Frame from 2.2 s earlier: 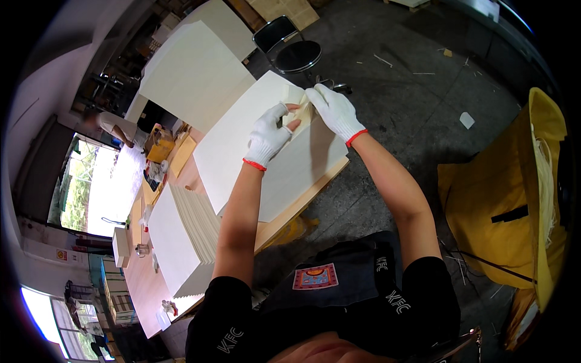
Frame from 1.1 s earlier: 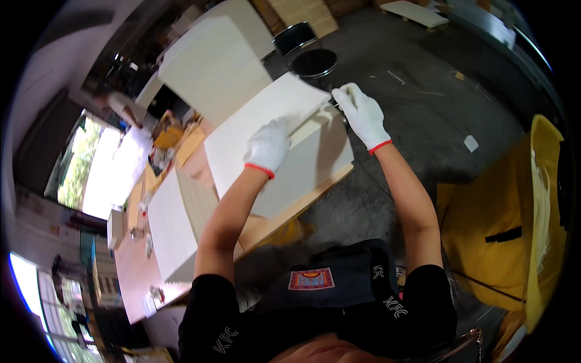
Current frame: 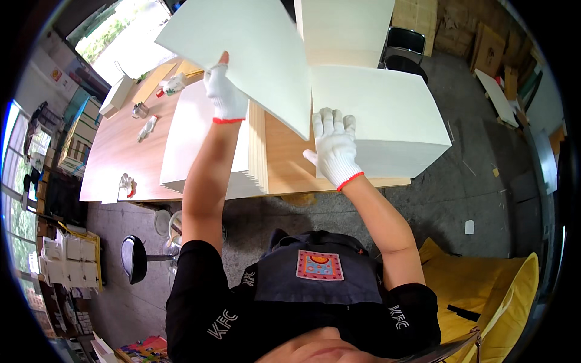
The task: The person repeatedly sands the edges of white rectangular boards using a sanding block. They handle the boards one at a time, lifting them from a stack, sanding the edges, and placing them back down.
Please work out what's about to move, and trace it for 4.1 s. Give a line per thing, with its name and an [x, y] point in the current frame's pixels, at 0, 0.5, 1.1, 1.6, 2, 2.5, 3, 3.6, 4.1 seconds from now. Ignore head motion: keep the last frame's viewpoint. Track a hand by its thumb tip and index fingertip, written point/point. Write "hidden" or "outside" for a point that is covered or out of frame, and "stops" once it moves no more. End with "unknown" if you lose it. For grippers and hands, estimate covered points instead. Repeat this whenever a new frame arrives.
bundle of white paper sheets: [247, 53] [229, 34] [199, 93] [210, 124] [210, 128] [212, 128] [211, 127] [212, 130] [207, 122]
left hand: [217, 58]/[216, 46] [197, 32]/[203, 22] [142, 126]/[137, 114] [174, 180]/[168, 168] [170, 185]/[166, 179] [173, 181]/[164, 177] [173, 184]/[165, 180] [170, 184]/[164, 182] [158, 165]/[154, 154]
right hand: [307, 149]/[320, 113] [302, 87]/[279, 47] [237, 86]/[238, 66] [239, 165]/[246, 145] [249, 170]/[249, 157] [253, 171]/[244, 160] [251, 171]/[244, 161] [252, 175]/[241, 164] [255, 186]/[245, 164]

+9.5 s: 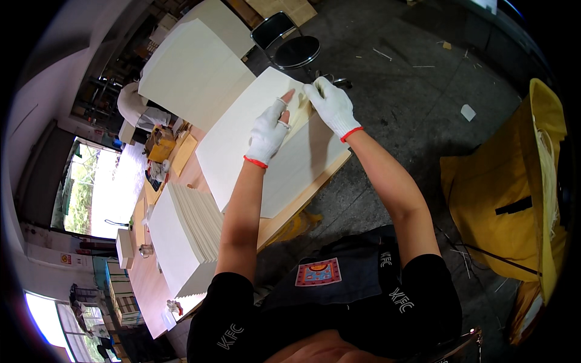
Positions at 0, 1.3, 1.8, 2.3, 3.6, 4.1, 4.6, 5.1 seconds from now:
bundle of white paper sheets: [244, 129] [244, 128] [244, 128] [244, 128] [244, 128] [246, 127] [154, 149] [154, 193]
left hand: [290, 115]/[292, 101] [300, 123]/[295, 109] [288, 115]/[294, 102] [286, 113]/[293, 105] [297, 122]/[294, 107] [287, 126]/[292, 104] [136, 155]/[138, 147] [130, 217]/[130, 204]
right hand: [305, 86]/[315, 96] [306, 85]/[315, 95] [315, 99]/[330, 97] [307, 83]/[316, 95] [308, 87]/[316, 96] [322, 80]/[334, 85] [223, 200]/[221, 171] [237, 212]/[225, 181]

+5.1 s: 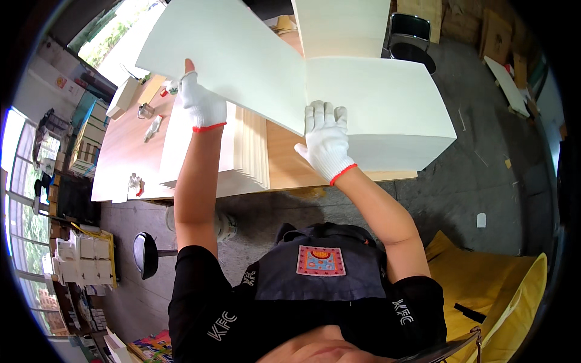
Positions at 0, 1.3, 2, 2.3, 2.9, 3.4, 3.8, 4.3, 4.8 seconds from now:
bundle of white paper sheets: [229, 59] [215, 120] [208, 126] [207, 126] [212, 124] [210, 118] stops
bundle of white paper sheets: [377, 96] [377, 96] [377, 96] [377, 96] [377, 96] [377, 96] [371, 82] [362, 82] [359, 83]
left hand: [187, 61]/[196, 48] [168, 156]/[168, 147] [174, 182]/[168, 176] [174, 182]/[167, 177] [172, 183]/[170, 175] [219, 152]/[221, 131] [392, 116]/[401, 107] [417, 114]/[422, 109] [417, 123]/[424, 108]
right hand: [299, 142]/[313, 107] [243, 109]/[255, 96] [251, 168]/[243, 153] [250, 168]/[240, 153] [251, 170]/[241, 157] [367, 125]/[375, 107] [441, 123]/[449, 129] [449, 105]/[441, 117] [453, 112]/[442, 118]

